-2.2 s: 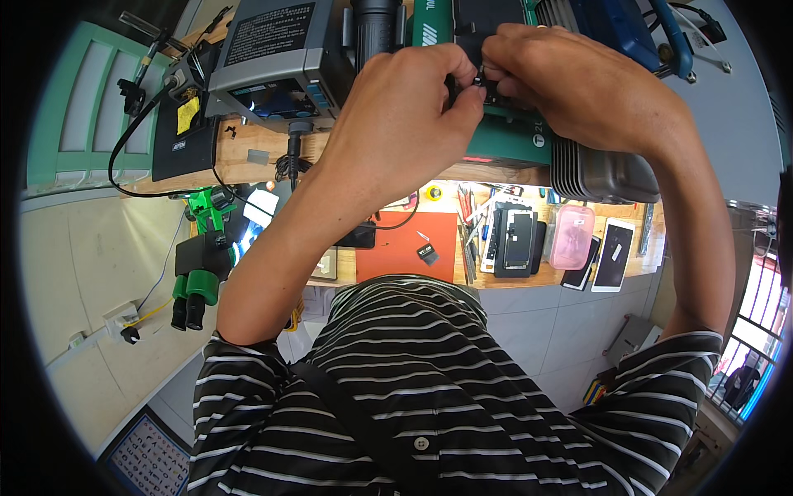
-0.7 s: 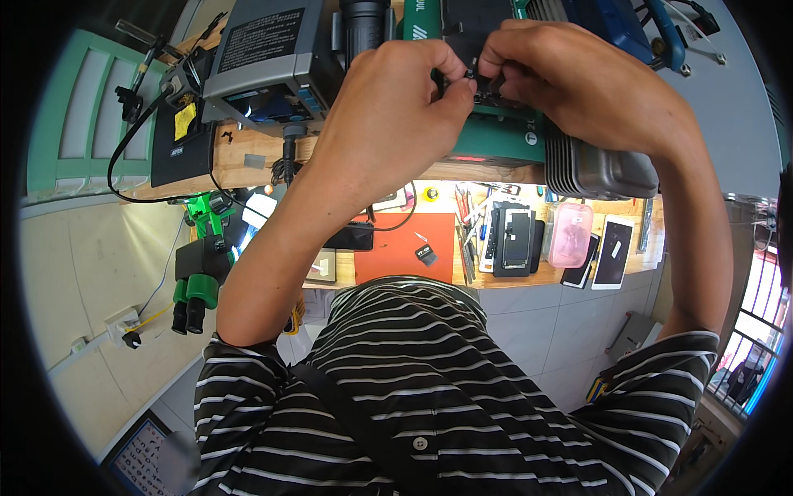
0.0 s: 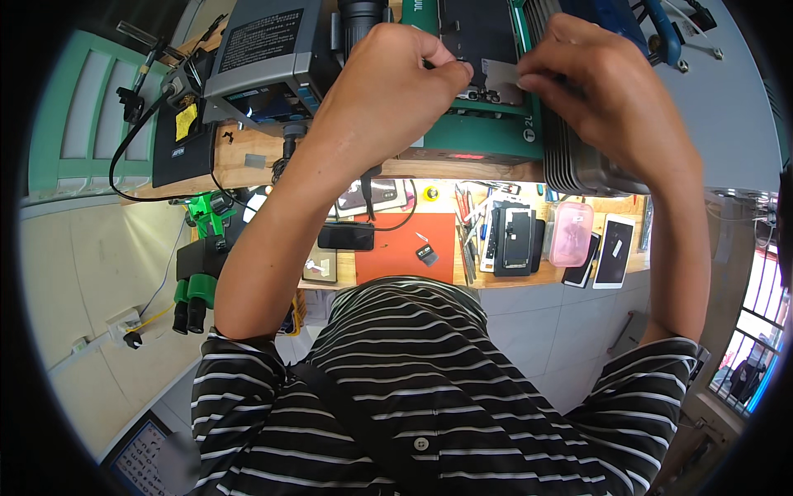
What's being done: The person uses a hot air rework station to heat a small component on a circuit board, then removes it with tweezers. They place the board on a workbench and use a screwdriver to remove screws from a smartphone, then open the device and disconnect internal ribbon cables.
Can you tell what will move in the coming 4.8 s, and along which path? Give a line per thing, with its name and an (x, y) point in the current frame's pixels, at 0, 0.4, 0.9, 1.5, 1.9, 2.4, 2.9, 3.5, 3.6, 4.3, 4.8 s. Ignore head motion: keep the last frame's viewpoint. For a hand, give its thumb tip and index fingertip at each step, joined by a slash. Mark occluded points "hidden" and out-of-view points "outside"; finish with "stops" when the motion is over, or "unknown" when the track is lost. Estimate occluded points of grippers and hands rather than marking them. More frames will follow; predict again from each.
metal pry card with black VTECH label: (428, 255) (428, 255) (428, 255) (428, 255) (427, 251) (458, 236) (552, 187) (534, 87) (532, 87) (532, 82) (527, 69)
left hand: (466, 68)/(451, 86) (470, 66)/(456, 85) (480, 71)/(463, 86) (459, 67)/(443, 84) (483, 80)/(455, 79) (485, 67)/(460, 85) (483, 70)/(461, 90) unknown
right hand: (541, 77)/(539, 63) (515, 77)/(517, 66) (524, 70)/(515, 59) (532, 146)/(536, 131) (433, 254)/(441, 248) (421, 256)/(435, 249) (568, 165)/(596, 128) (535, 73)/(541, 53) (540, 73)/(542, 56) (534, 70)/(536, 52) (521, 64)/(525, 29)

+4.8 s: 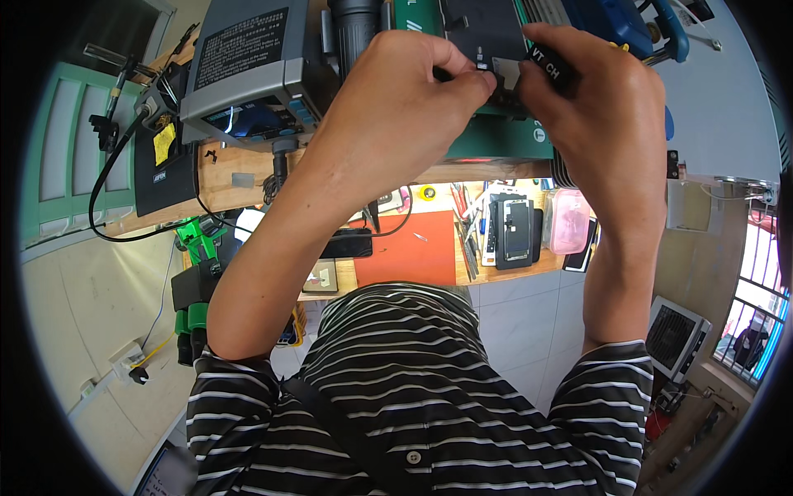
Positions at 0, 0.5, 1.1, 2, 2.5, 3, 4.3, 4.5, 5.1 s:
metal pry card with black VTECH label: (540, 72) (545, 83) (544, 87) (543, 87) (543, 86) (543, 86) (543, 86) (544, 86) (570, 85)
right hand: (531, 66)/(533, 28) (536, 75)/(540, 51) (530, 75)/(539, 52) (528, 74)/(536, 50) (527, 75)/(536, 50) (528, 74)/(537, 52) (531, 74)/(537, 52) (531, 74)/(537, 52) (560, 67)/(570, 44)

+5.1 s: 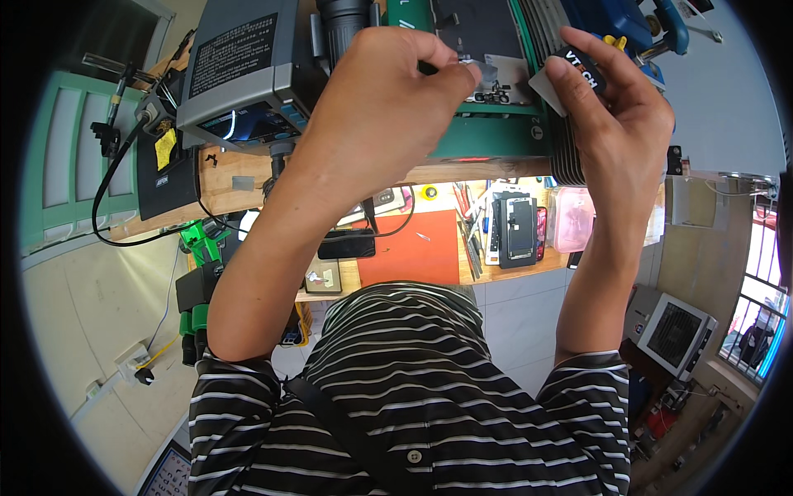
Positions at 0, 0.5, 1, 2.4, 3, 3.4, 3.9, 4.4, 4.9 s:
phone screen with gray metal backplate: (481, 32) (481, 32) (481, 32) (432, 25) (422, 13) (418, 14) (417, 10) outside (431, 298)
small black flex cable component: (487, 79) (444, 144) (365, 183) hidden hidden hidden hidden hidden hidden
metal pry card with black VTECH label: (565, 79) (453, 255) (448, 266) stops
left hand: (470, 76)/(456, 99) (436, 203)/(426, 146) (401, 225)/(365, 148) (486, 18)/outside (483, 30)/outside (476, 21)/outside (470, 13)/outside outside (425, 337)/(417, 260)
right hand: (554, 61)/(564, 38) (448, 255)/(455, 244) (448, 241)/(462, 229) (476, 169)/(489, 141) (449, 215)/(451, 197) (457, 222)/(460, 199) (457, 159)/(492, 76) (471, 140)/(498, 76) (518, 239)/(538, 224)

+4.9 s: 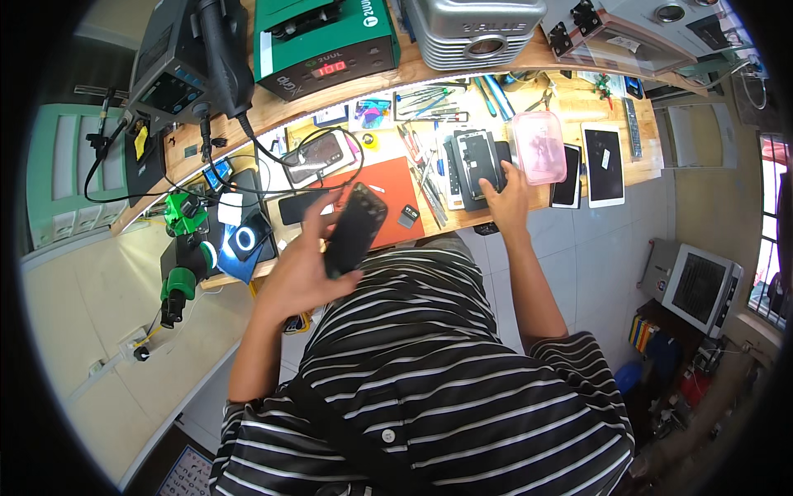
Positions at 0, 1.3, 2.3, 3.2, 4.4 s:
phone screen with gray metal backplate: (356, 231) (416, 141) (407, 156) stops
black phone screen assembly: (480, 164) (500, 175) outside outside outside
left hand: (355, 275)/(332, 191) (430, 167)/(409, 122) (396, 226)/(374, 181) (396, 231)/(376, 185) (404, 247)/(393, 204)
right hand: (482, 180)/(503, 162) (517, 183)/(489, 160) outside outside (369, 8)/outside

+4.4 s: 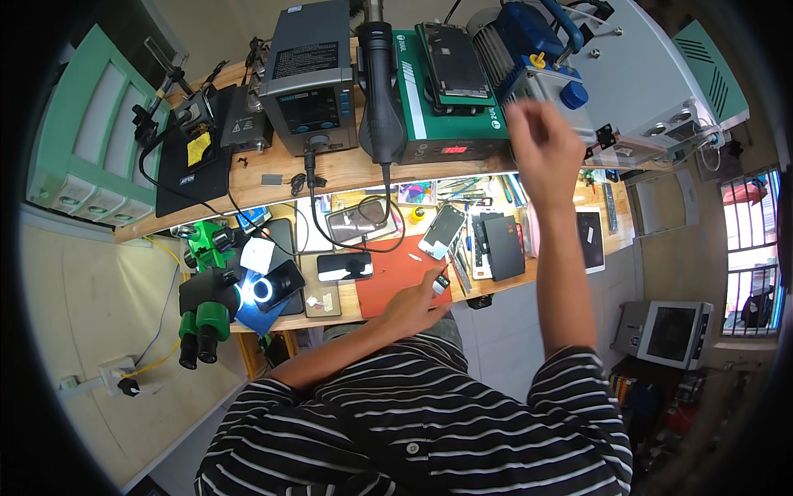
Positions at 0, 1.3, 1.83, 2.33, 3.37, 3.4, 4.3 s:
small black flex cable component: hidden hidden hidden (429, 91) (389, 348) (384, 352) (379, 340)
left hand: (448, 308)/(439, 270) (455, 106)/(429, 37) (438, 82)/(452, 26) (422, 131)/(418, 87) (380, 363)/(384, 341) (377, 367)/(381, 346) (282, 285)/(269, 255)
right hand: (504, 115)/(507, 106) (478, 155)/(481, 149) (474, 157)/(478, 150) (477, 159)/(483, 154) (394, 350)/(392, 333) (387, 352)/(386, 339) (373, 343)/(374, 337)

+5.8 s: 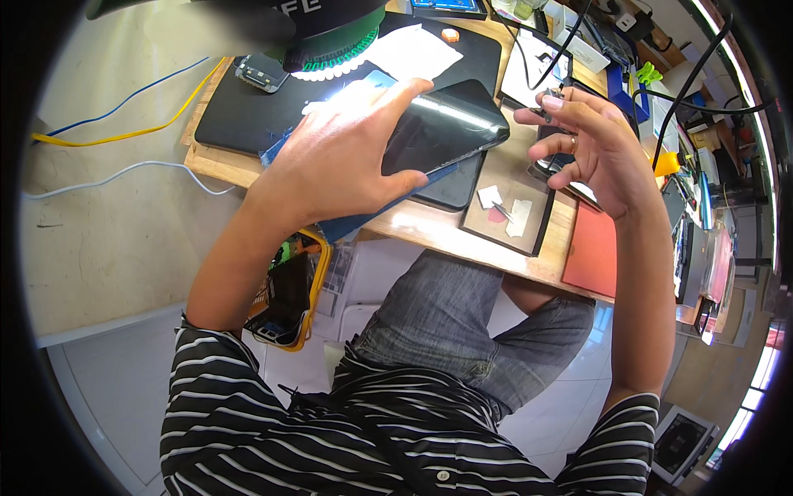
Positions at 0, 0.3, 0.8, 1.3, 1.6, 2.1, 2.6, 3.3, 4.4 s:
small black flex cable component: (548, 104) (548, 111) (538, 107) (474, 88) (465, 85) (455, 84) (460, 78) (640, 253) (588, 343)
black phone screen with orange tape on its back: (434, 130) (442, 129) (433, 80) (419, 80) (417, 79) (419, 80) (417, 76) (540, 220) (600, 312)
left hand: (409, 170)/(423, 83) (406, 170)/(423, 86) (389, 94)/(400, 76) (377, 94)/(370, 83) (377, 95)/(370, 82) (382, 98)/(380, 78) (373, 85)/(367, 75) (468, 263)/(459, 210) (587, 340)/(591, 320)
right hand: (554, 99)/(534, 109) (551, 108)/(533, 114) (553, 109)/(535, 118) (492, 102)/(466, 90) (477, 100)/(462, 96) (463, 99)/(462, 104) (455, 90)/(453, 102) (621, 271)/(623, 249) (579, 355)/(604, 315)

